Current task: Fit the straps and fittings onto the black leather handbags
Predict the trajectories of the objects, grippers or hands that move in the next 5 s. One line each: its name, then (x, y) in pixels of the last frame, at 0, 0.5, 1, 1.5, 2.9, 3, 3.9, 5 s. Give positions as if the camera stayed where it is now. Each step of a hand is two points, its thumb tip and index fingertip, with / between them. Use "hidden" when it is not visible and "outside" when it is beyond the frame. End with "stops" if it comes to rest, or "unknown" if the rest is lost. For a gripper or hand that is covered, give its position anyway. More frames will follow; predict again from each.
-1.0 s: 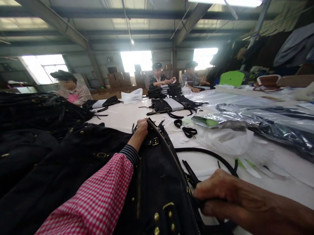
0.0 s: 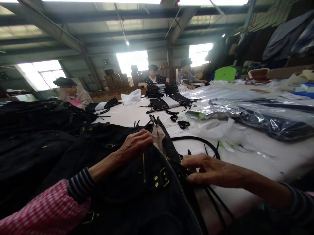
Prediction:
black leather handbag with gold buckles: (135, 186) (129, 189) (133, 190) (133, 188) (130, 184) (132, 187) (131, 186) (132, 165)
left hand: (150, 142)/(152, 144) (144, 135)/(146, 137) (154, 154)/(160, 154) unknown
right hand: (188, 182)/(183, 182) (169, 169)/(171, 171) (199, 182)/(190, 174) (163, 149)/(160, 148) (150, 141)/(151, 139) (150, 140)/(150, 139) (151, 141)/(147, 142) (236, 141)/(240, 145)

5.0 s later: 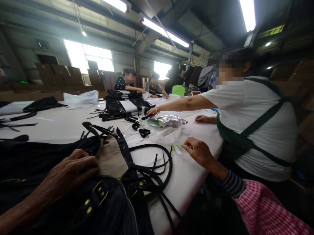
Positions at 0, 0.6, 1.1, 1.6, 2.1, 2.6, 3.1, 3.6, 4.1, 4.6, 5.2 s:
black leather handbag with gold buckles: (64, 199) (55, 226) (48, 232) outside outside outside (49, 228) (45, 234) outside outside outside
folded black strap with white band: (140, 129) (140, 129) (140, 130) (140, 128) (131, 146) (129, 148) stops
left hand: (95, 166)/(96, 169) (95, 167)/(95, 170) (94, 168)/(89, 174) (96, 167)/(91, 173) (96, 168)/(87, 176) (96, 167)/(88, 175) (96, 169)/(87, 175) (96, 169)/(90, 174) (97, 168)/(91, 174) (97, 168)/(93, 173) (94, 167)/(91, 171)
right hand: (182, 145)/(185, 148) (178, 145)/(182, 151) (141, 131)/(141, 132) (140, 129)/(140, 128) (128, 133)/(131, 136) (132, 131)/(134, 133) (139, 135)/(140, 136) (126, 134)/(126, 136) (146, 160)/(151, 161) (142, 162)/(145, 165) (139, 162)/(132, 163)

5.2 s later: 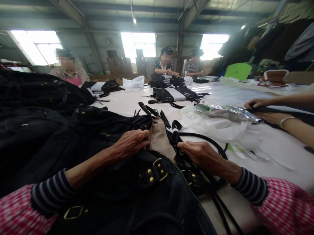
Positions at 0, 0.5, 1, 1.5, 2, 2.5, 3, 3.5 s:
black leather handbag with gold buckles: (123, 183) (124, 184) (128, 185) (128, 185) (127, 181) (127, 174) (127, 169) (123, 162)
left hand: (148, 141)/(145, 143) (147, 140)/(146, 143) (145, 139)/(145, 142) (145, 139)/(146, 142) (146, 141)/(146, 144) (140, 144)/(147, 145) (144, 143)/(147, 144) (146, 143)/(147, 143)
right hand: (186, 150)/(178, 148) (167, 145)/(168, 150) (155, 148)/(156, 151) (154, 149)/(156, 151) (155, 146)/(152, 147) (155, 147)/(151, 149) (155, 146)/(152, 146) (156, 146)/(150, 141)

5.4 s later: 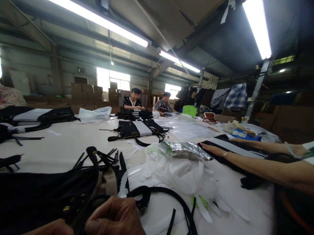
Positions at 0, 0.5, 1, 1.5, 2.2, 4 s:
black leather handbag with gold buckles: (49, 206) (40, 216) outside hidden hidden outside
right hand: (81, 230)/(88, 229) outside outside (77, 232)/outside (76, 234)/outside outside

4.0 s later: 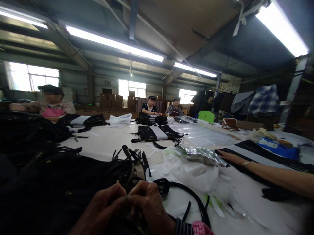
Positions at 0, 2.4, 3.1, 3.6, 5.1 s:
black leather handbag with gold buckles: (81, 202) (84, 200) outside outside (91, 193)
folded black strap with white band: (158, 185) (158, 185) (158, 185) (158, 185) (142, 186)
left hand: (130, 197)/(125, 210) (127, 205)/(124, 214) (127, 205)/(127, 209) (121, 208)/(127, 196) (126, 209)/(140, 205)
right hand: (125, 199)/(130, 201) (129, 199)/(132, 205) (129, 199)/(134, 202) (147, 189)/(152, 191) (141, 191)/(146, 189)

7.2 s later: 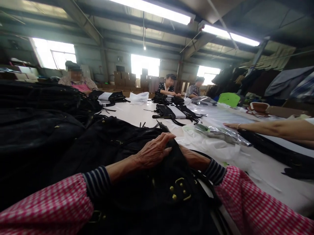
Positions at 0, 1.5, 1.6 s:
black leather handbag with gold buckles: (140, 189) (147, 177) (147, 176)
left hand: (169, 150)/(176, 141) (170, 144)/(178, 148) (171, 144)/(177, 148)

